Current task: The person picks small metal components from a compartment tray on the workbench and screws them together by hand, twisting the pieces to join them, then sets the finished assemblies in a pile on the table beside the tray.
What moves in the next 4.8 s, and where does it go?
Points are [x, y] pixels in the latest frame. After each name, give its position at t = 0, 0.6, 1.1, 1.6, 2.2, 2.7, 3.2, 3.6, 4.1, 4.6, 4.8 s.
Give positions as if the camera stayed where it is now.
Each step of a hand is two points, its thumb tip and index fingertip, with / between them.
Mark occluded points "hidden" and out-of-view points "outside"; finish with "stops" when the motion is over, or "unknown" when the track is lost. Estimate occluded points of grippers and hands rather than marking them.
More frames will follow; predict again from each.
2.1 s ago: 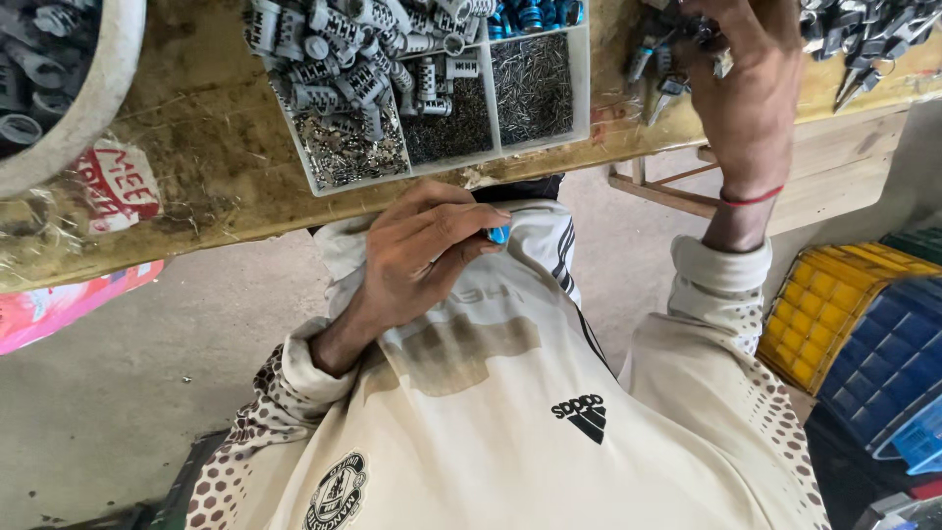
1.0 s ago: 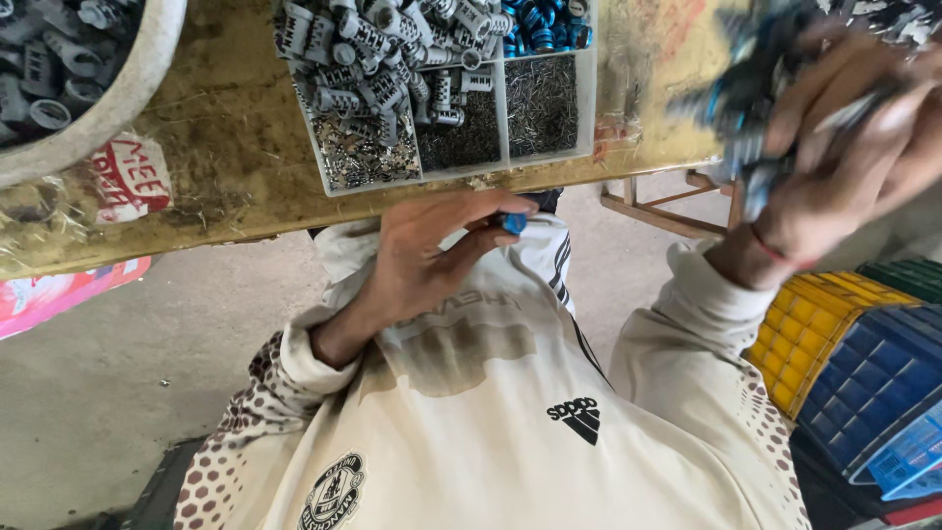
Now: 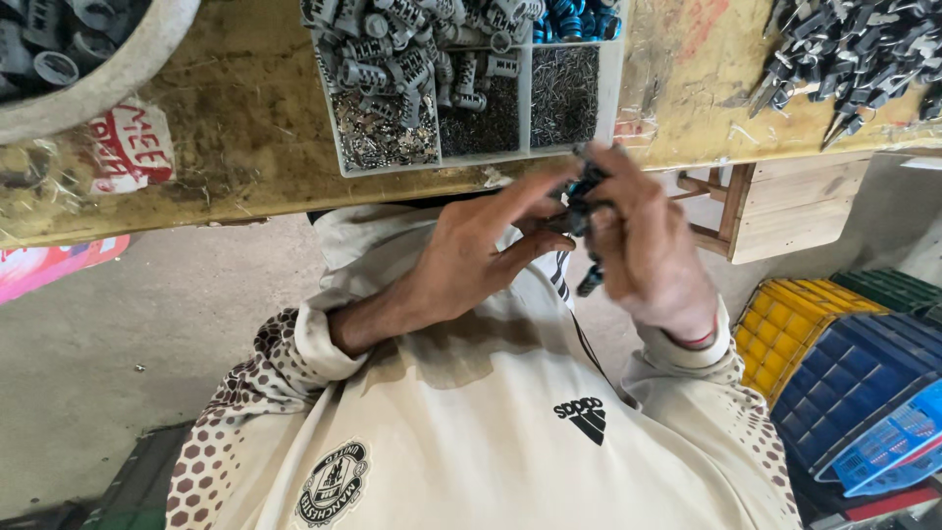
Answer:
bunch of keys with lock cylinders: [589, 206] [702, 73] stops
small metal lock shutter: hidden hidden hidden hidden [468, 169] [508, 164] [505, 170] [499, 167] [494, 168] [502, 169] [506, 174]
left hand: [556, 241]/[562, 176] [388, 157]/[376, 146] [386, 148]/[374, 151] [380, 152]/[369, 148] [450, 180]/[462, 160] [494, 173]/[503, 144] [491, 177]/[499, 154] [487, 175]/[492, 165] [485, 177]/[493, 166] [492, 176]/[499, 169] [495, 180]/[501, 172]
right hand: [619, 205]/[626, 169] [631, 87]/[628, 81] [515, 135]/[522, 117] [504, 133]/[516, 118] [537, 132]/[520, 138] [523, 158]/[504, 158] [516, 165]/[506, 162] [510, 157]/[522, 125] [568, 113]/[575, 103] [593, 101]/[594, 95] [605, 104]/[601, 107]

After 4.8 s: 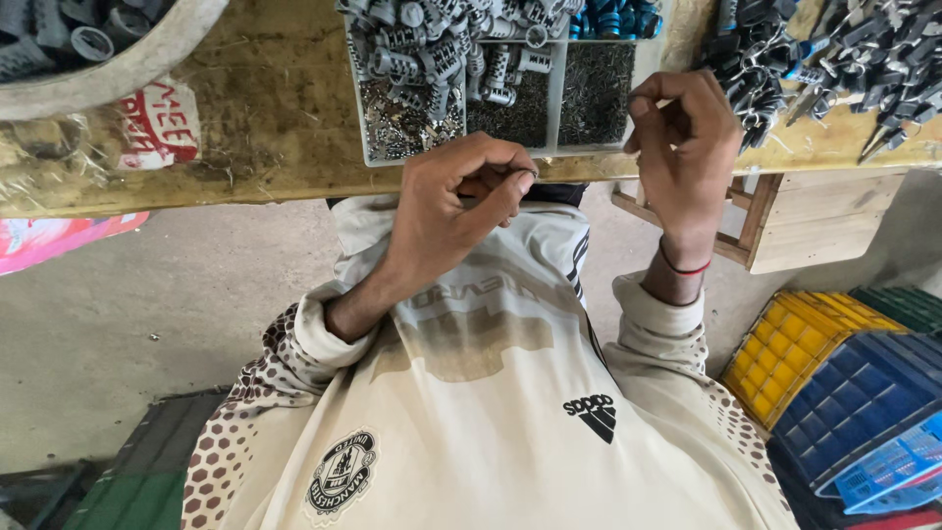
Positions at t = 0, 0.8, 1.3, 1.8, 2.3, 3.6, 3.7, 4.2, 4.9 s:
grey lock cylinder: hidden hidden hidden hidden hidden [522, 178] [520, 180] [519, 166] [520, 200]
small metal lock shutter: [531, 172] [537, 180] [580, 163] [623, 131] [619, 108] [508, 176] [508, 178] hidden hidden
left hand: [520, 178]/[526, 170] [518, 182]/[533, 176] [569, 164]/[576, 150] [613, 131]/[616, 129] [612, 110]/[617, 110] [500, 183]/[497, 189] [500, 183]/[495, 189] [513, 186]/[509, 172] [522, 210]/[527, 198]
right hand: [638, 104]/[633, 107] [545, 188]/[558, 185] [596, 167]/[591, 162] [632, 133]/[659, 115] [631, 117]/[639, 89] [542, 171]/[525, 155] [542, 172]/[524, 156] [541, 180]/[530, 154] outside

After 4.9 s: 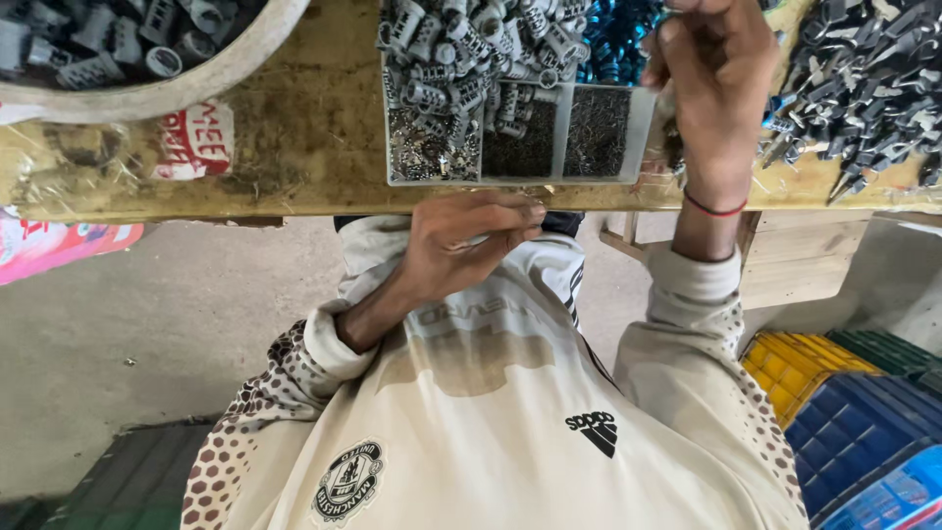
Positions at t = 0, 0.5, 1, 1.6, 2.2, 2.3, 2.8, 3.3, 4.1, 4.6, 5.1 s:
bunch of keys with lock cylinders: [771, 118] [771, 118] [771, 118] [771, 118] [723, 146] [718, 181] [641, 203] [716, 120] [723, 102] stops
grey lock cylinder: [530, 221] [551, 209] [550, 216] [542, 223] [544, 218] [561, 220] [595, 246] hidden hidden hidden hidden
blue lock cap: hidden [572, 208] [579, 208] [554, 225] [556, 220] [572, 222] hidden hidden hidden hidden hidden
small metal lock shutter: hidden hidden hidden hidden hidden hidden hidden hidden hidden [433, 174] [556, 171]
left hand: [530, 230]/[537, 219] [520, 225]/[542, 214] [532, 241]/[544, 226] [541, 238]/[552, 206] [551, 237]/[563, 207] [567, 239]/[585, 208] [581, 259]/[605, 229] [428, 165]/[424, 152] [426, 169]/[421, 154] [437, 178]/[431, 169] [539, 180]/[544, 158]
right hand: [674, 23]/[674, 18] [577, 221]/[580, 188] [586, 209]/[578, 194] [584, 221]/[575, 194] [835, 161]/[822, 156] [789, 200]/[777, 195] [621, 239]/[611, 205] [756, 112]/[752, 96] [544, 159]/[552, 148] [559, 142]/[563, 138] [569, 164]/[553, 169]

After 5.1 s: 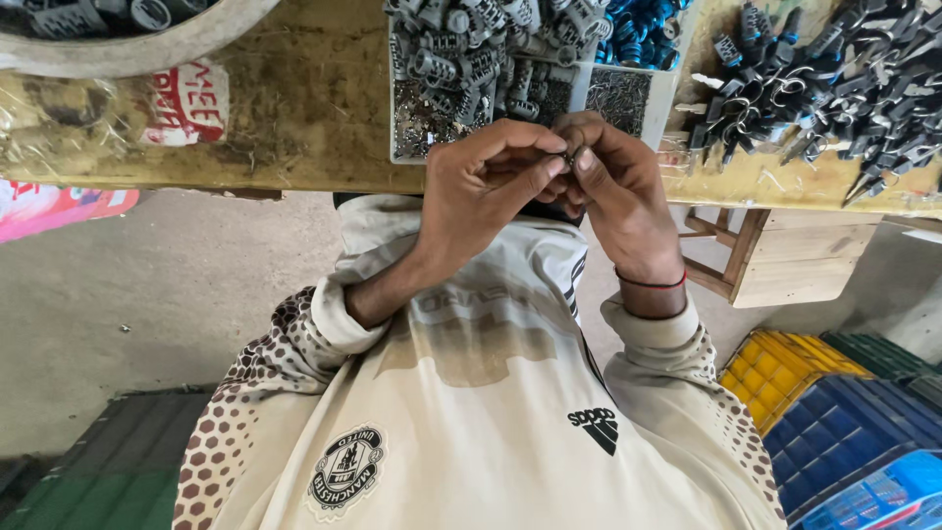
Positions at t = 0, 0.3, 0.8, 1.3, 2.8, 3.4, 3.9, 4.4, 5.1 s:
small metal lock shutter: [568, 156] [560, 159] [542, 148] [543, 149] [525, 246] [484, 302] [481, 298] [483, 297] [449, 277]
left hand: [550, 165]/[556, 142] [545, 165]/[553, 143] [531, 151]/[537, 134] [535, 152]/[533, 131] [510, 244]/[513, 238] [474, 302]/[477, 295] [470, 297]/[474, 292] [473, 299]/[472, 290] [448, 278]/[453, 274]
right hand: [583, 149]/[566, 154] [570, 154]/[556, 154] [582, 137]/[576, 122] [551, 155]/[565, 133] [529, 253]/[540, 242] [487, 312]/[490, 301] [490, 303]/[490, 294] [486, 301]/[493, 289] [483, 272]/[483, 246]

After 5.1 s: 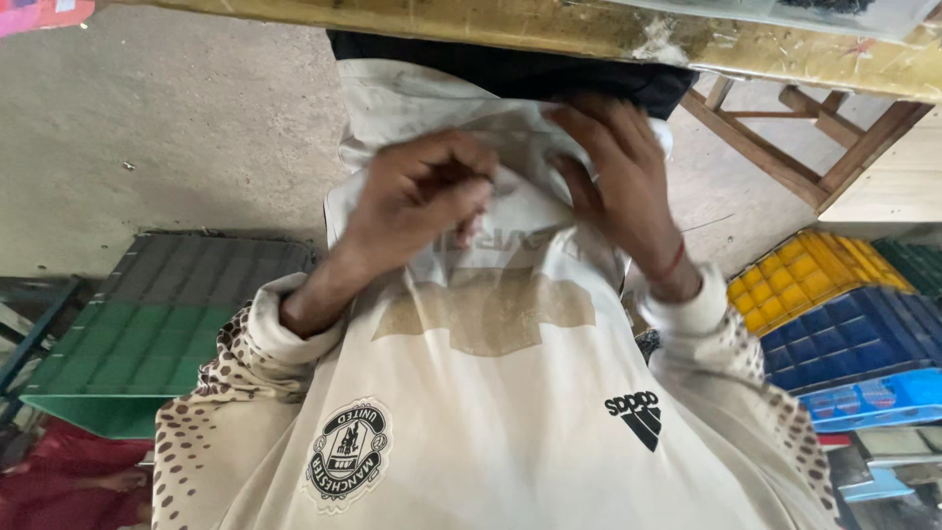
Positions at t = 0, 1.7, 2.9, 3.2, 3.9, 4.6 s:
small metal lock shutter: [490, 183] [435, 147] [409, 156] [380, 153] [456, 160] [585, 151]
left hand: [489, 184]/[497, 179] [426, 139]/[427, 142] [399, 148]/[406, 151] [364, 145]/[380, 142] [446, 155]/[458, 139] [569, 153]/[577, 142]
right hand: [536, 172]/[543, 134] [586, 10]/outside unknown

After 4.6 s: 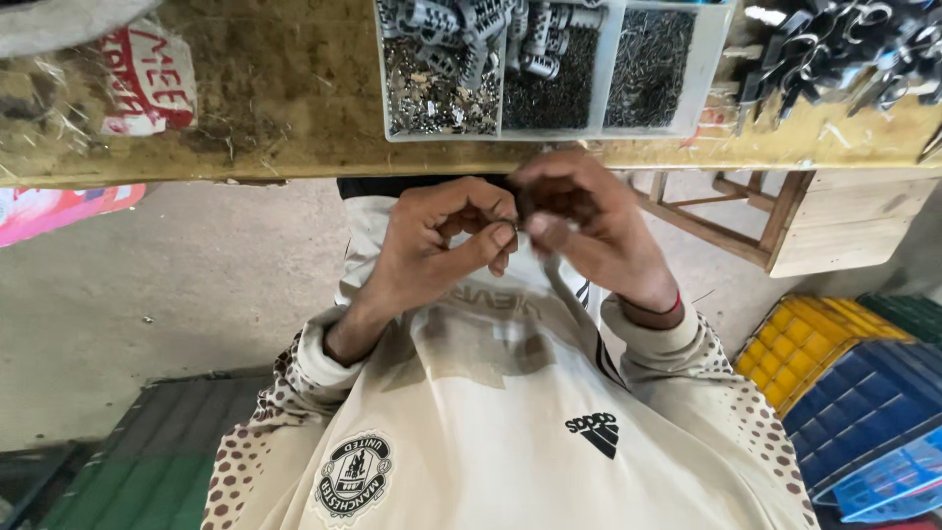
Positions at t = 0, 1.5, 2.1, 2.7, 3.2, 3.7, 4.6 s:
bunch of keys with lock cylinders: [817, 41] [817, 41] [817, 41] [817, 41] [817, 41] [817, 41] [821, 162]
grey lock cylinder: hidden [544, 175] [545, 127] [553, 164] [573, 162] [559, 203] [610, 221]
blue lock cap: hidden hidden hidden outside [607, 168] [572, 205] [624, 226]
left hand: [505, 229]/[509, 221] [546, 209]/[534, 184] [544, 137]/[545, 119] [536, 169]/[546, 161] [541, 192]/[564, 176] [557, 214]/[590, 175] [613, 241]/[638, 203]
right hand: [536, 203]/[532, 172] [555, 196]/[562, 165] outside outside [636, 173]/[625, 156] [583, 210]/[591, 164] [900, 207]/[881, 214]

